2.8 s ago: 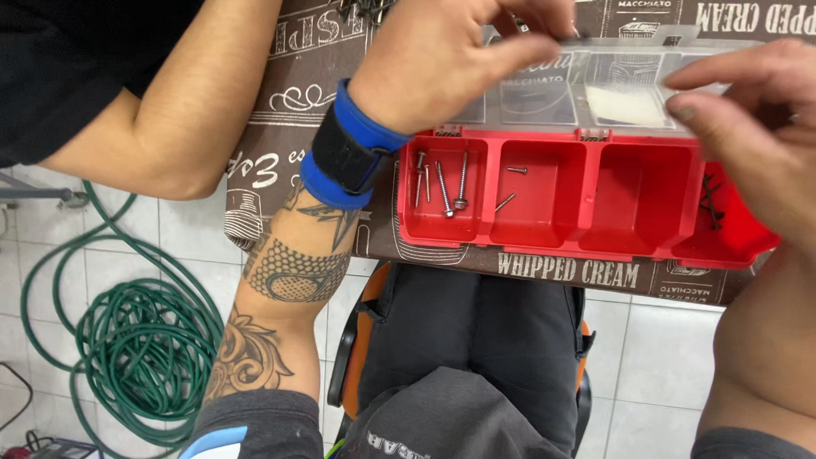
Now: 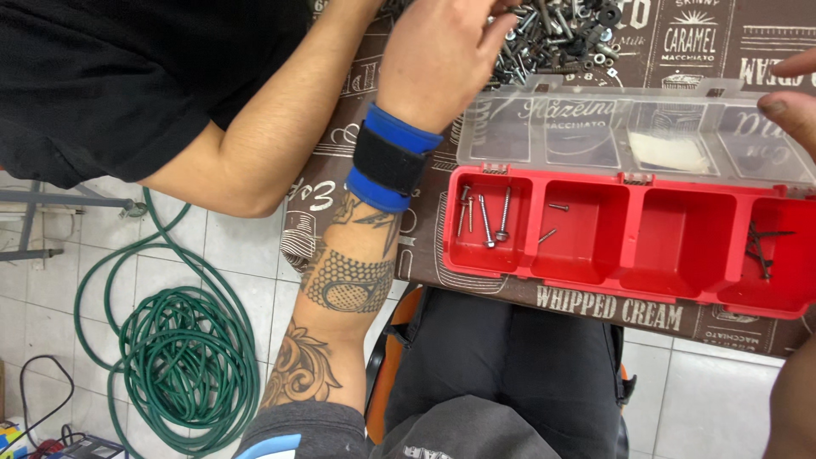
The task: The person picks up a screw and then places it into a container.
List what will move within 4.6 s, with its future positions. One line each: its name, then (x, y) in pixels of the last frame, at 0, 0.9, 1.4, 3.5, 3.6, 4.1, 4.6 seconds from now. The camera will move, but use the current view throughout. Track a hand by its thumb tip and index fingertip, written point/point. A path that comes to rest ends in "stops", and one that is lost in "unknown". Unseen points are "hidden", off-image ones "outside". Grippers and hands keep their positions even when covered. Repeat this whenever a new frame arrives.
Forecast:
left hand: (514, 23)/(506, 15) (536, 36)/(517, 35) (537, 13)/outside (543, 48)/(516, 59) (525, 23)/(513, 23) (536, 20)/(535, 3) (540, 20)/outside

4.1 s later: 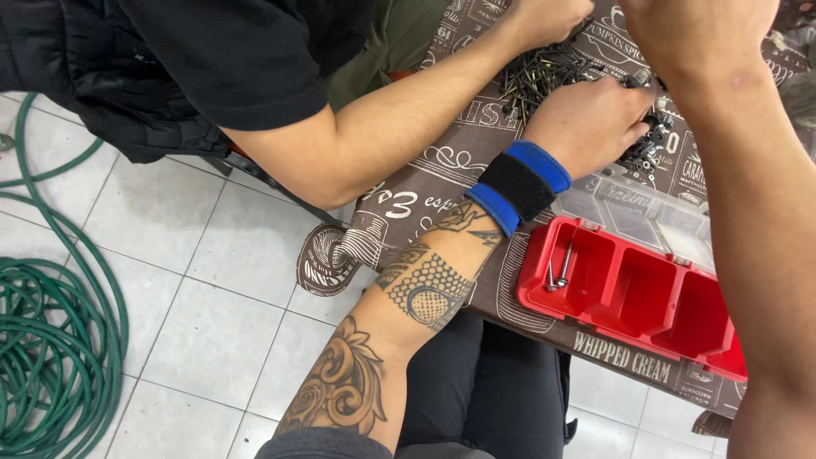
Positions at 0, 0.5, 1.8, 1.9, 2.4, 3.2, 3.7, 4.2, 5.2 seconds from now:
left hand: (645, 126)/(644, 113) (649, 127)/(644, 111) (627, 123)/(624, 115) (622, 122)/(622, 114) (591, 95)/(622, 91) (671, 78)/(625, 105) (726, 87)/(670, 116) (699, 136)/(665, 150) (722, 251)/(712, 241)

